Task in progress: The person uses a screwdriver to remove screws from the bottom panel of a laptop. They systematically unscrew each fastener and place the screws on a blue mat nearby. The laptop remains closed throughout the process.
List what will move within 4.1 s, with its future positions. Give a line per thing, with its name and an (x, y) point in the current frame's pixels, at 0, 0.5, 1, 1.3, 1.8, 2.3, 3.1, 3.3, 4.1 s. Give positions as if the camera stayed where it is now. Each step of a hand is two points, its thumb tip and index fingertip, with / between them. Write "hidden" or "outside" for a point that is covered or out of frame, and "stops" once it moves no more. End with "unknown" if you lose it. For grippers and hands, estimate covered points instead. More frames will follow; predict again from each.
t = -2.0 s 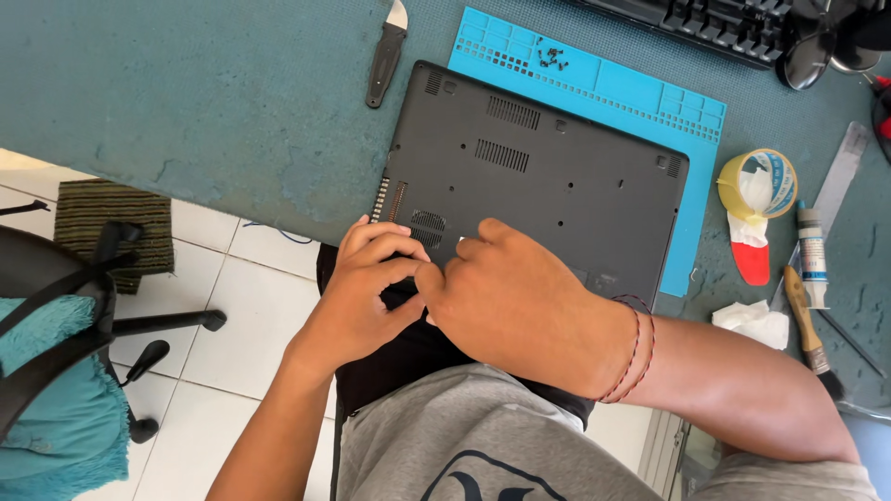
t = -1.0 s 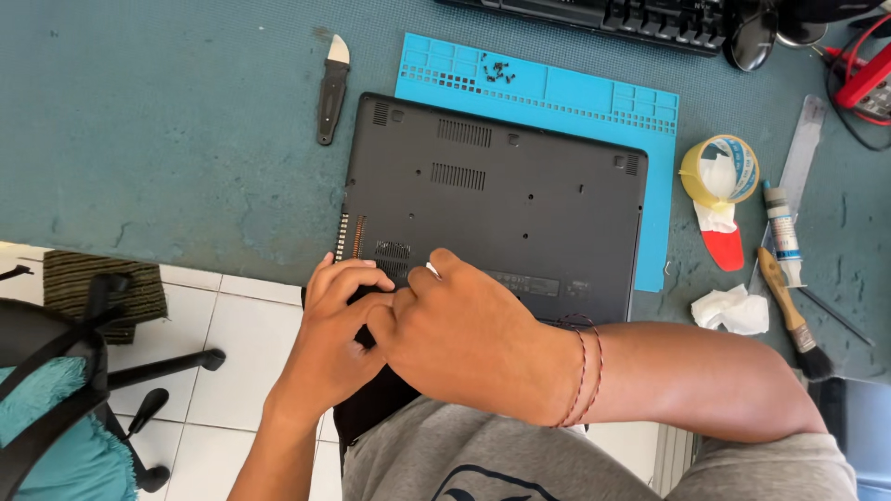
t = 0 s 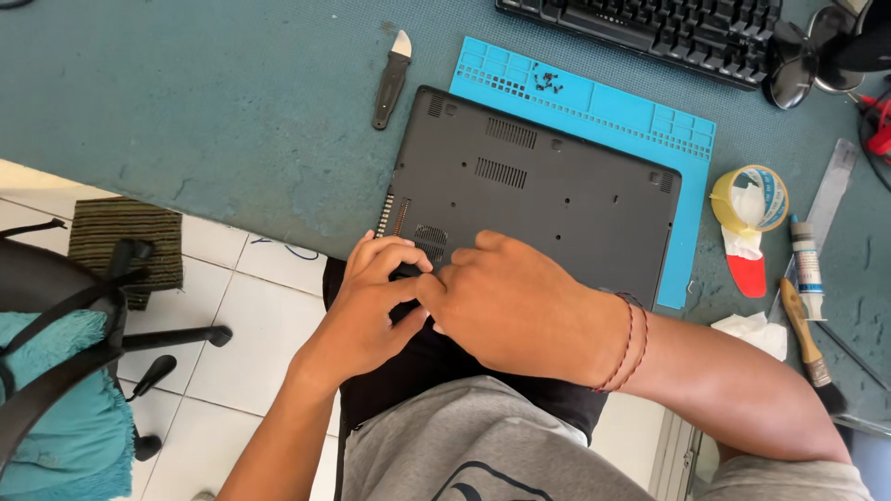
black and red screwdriver with yellow tip: hidden (552, 241) (605, 205) (604, 206) (608, 204) (565, 234) (531, 237) (495, 236) (361, 257)
tiny black screw: hidden hidden hidden hidden hidden (488, 238) (452, 240) (432, 251) hidden
left hand: (426, 308)/(432, 305) (468, 267)/(464, 266) (545, 106)/(543, 105) (540, 94)/(541, 99) (553, 142)/(539, 146) (487, 242)/(482, 242) (449, 240)/(441, 244) (427, 256)/(424, 250) (359, 287)/(358, 274)
right hand: (446, 307)/(448, 299) (552, 244)/(551, 229) (618, 199)/(620, 199) (614, 201)/(614, 201) (628, 200)/(626, 199) (580, 225)/(582, 223) (535, 244)/(540, 235) (495, 233)/(495, 224) (344, 255)/(358, 256)

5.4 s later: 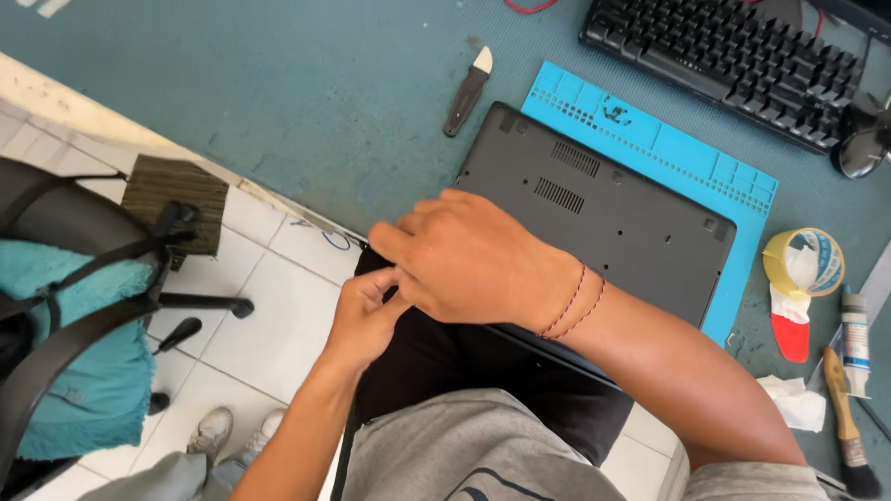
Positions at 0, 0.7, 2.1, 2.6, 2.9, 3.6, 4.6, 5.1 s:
right hand: (406, 268)/(402, 257) (403, 272)/(399, 264) (428, 271)/(434, 272) (430, 279)/(412, 270) (433, 285)/(412, 272) (417, 275)/(416, 273) (423, 278)/(413, 270) (430, 267)/(439, 276)

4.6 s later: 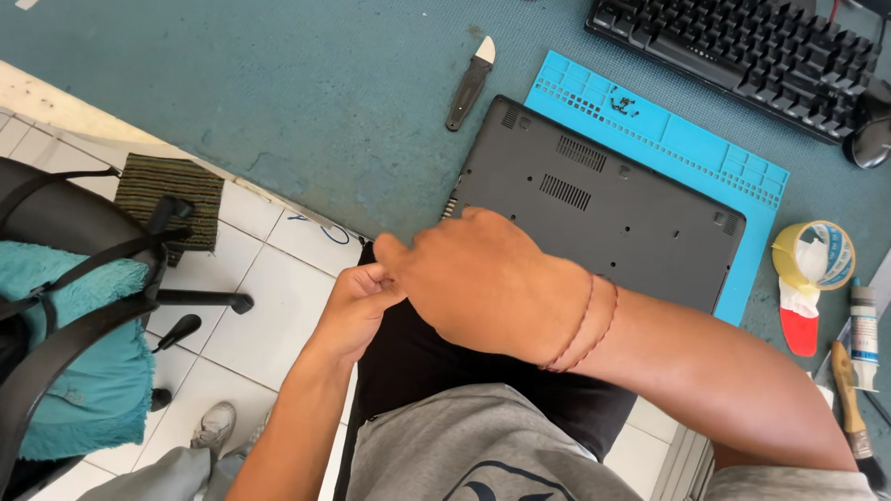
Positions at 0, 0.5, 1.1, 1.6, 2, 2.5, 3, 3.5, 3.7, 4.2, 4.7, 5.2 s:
black and red screwdriver with yellow tip: hidden hidden hidden hidden hidden hidden hidden (536, 229) (679, 226) (687, 247) (683, 253) (717, 240)
left hand: (414, 286)/(422, 276) (414, 288)/(422, 278) (412, 286)/(420, 280) (416, 284)/(421, 280) (415, 281)/(425, 280) (413, 277)/(402, 294) (436, 273)/(411, 282) (423, 267)/(433, 282) (428, 272)/(429, 278) (617, 103)/(616, 110) (627, 113)/(635, 118) (691, 163)/(669, 160)
right hand: (425, 281)/(415, 273) (432, 269)/(442, 278) (429, 272)/(428, 269) (434, 282)/(420, 270) (425, 279)/(428, 280) (412, 278)/(417, 278) (411, 277)/(419, 280) (532, 223)/(530, 210) (710, 227)/(700, 220) (706, 254)/(705, 246) (695, 256)/(695, 251) (746, 251)/(740, 248)

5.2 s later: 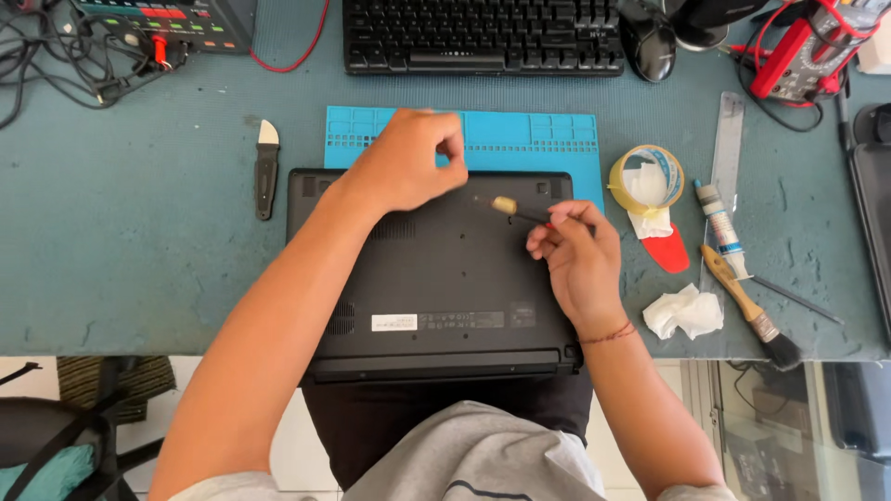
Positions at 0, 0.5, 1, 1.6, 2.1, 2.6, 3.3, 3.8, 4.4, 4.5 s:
black and red screwdriver with yellow tip: (532, 216) (499, 252) (470, 271) (379, 254) (347, 251) (330, 251) hidden hidden hidden hidden
tiny black screw: hidden (412, 265) (381, 293) (312, 273) (315, 276) hidden hidden hidden hidden hidden
left hand: (466, 164)/(445, 169) (402, 271)/(407, 265) (368, 300)/(373, 294) (312, 273)/(307, 275) (325, 280)/(319, 271) (326, 278)/(339, 261) (308, 268)/(309, 250) (316, 275)/(314, 255) (316, 276)/(314, 255) (317, 279)/(311, 261)
right hand: (558, 215)/(553, 214) (524, 247)/(516, 239) (483, 264)/(484, 259) (371, 252)/(376, 242) (339, 259)/(346, 246) (325, 259)/(323, 248) (337, 283)/(324, 262) (311, 283)/(358, 267) (319, 275)/(357, 265) (347, 285)/(308, 250)

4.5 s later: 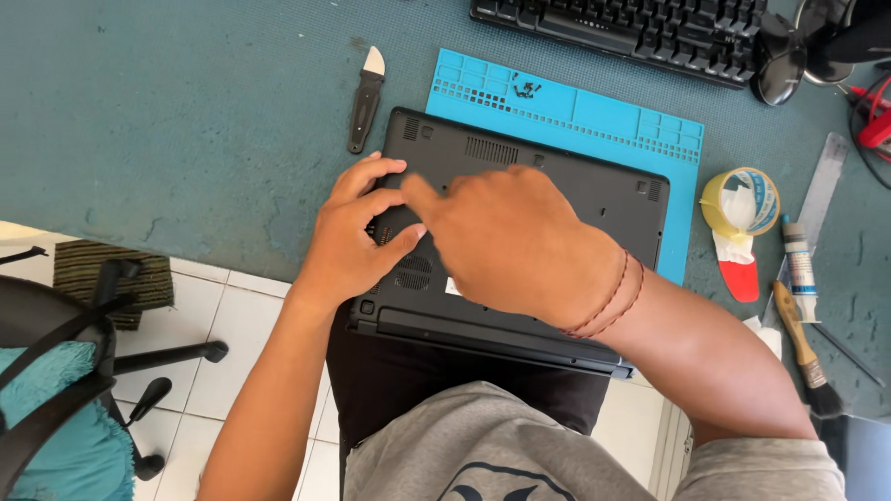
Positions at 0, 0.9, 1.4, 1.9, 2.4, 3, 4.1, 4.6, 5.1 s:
black and red screwdriver with yellow tip: hidden hidden hidden hidden hidden hidden (598, 128) (571, 213) (581, 222)
tiny black screw: hidden hidden hidden hidden hidden hidden (521, 122) (507, 216) (510, 226)
left hand: (418, 228)/(414, 208) (420, 234)/(432, 228) (423, 232)/(431, 230) (425, 235)/(433, 230) (423, 236)/(435, 228) (429, 233)/(435, 232) (474, 195)/(474, 163) (502, 221)/(512, 205) (500, 238)/(505, 217)
right hand: (461, 240)/(427, 195) (435, 240)/(443, 193) (461, 228)/(457, 200) (443, 238)/(446, 190) (461, 227)/(447, 207) (429, 232)/(468, 226) (627, 120)/(620, 123) (600, 204)/(590, 205) (615, 216)/(604, 214)

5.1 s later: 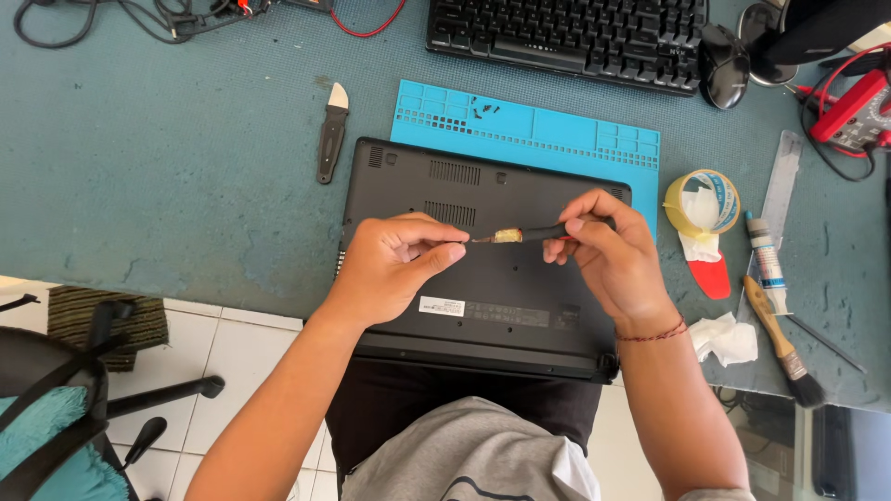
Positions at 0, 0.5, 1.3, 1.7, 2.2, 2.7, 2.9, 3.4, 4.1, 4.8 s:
black and red screwdriver with yellow tip: (540, 232) (537, 232) (451, 231) (531, 215) (581, 262) (552, 257) (536, 262) hidden hidden hidden
tiny black screw: (471, 241) (460, 240) (385, 231) (444, 209) (525, 270) (522, 269) hidden hidden hidden hidden
left hand: (460, 254)/(464, 233) (457, 249)/(456, 229) (382, 238)/(381, 220) (439, 212)/(443, 200) (511, 266)/(526, 265) (507, 265)/(507, 277) (498, 261)/(499, 267) (490, 271)/(498, 263) (500, 273)/(506, 271) (499, 273)/(503, 273)
right hand: (571, 224)/(561, 223) (558, 230)/(554, 223) (459, 232)/(452, 222) (531, 219)/(540, 207) (583, 264)/(586, 256) (552, 263)/(555, 254) (549, 266)/(549, 254) (526, 267)/(571, 269) (560, 288)/(556, 255) (564, 270)/(569, 253)

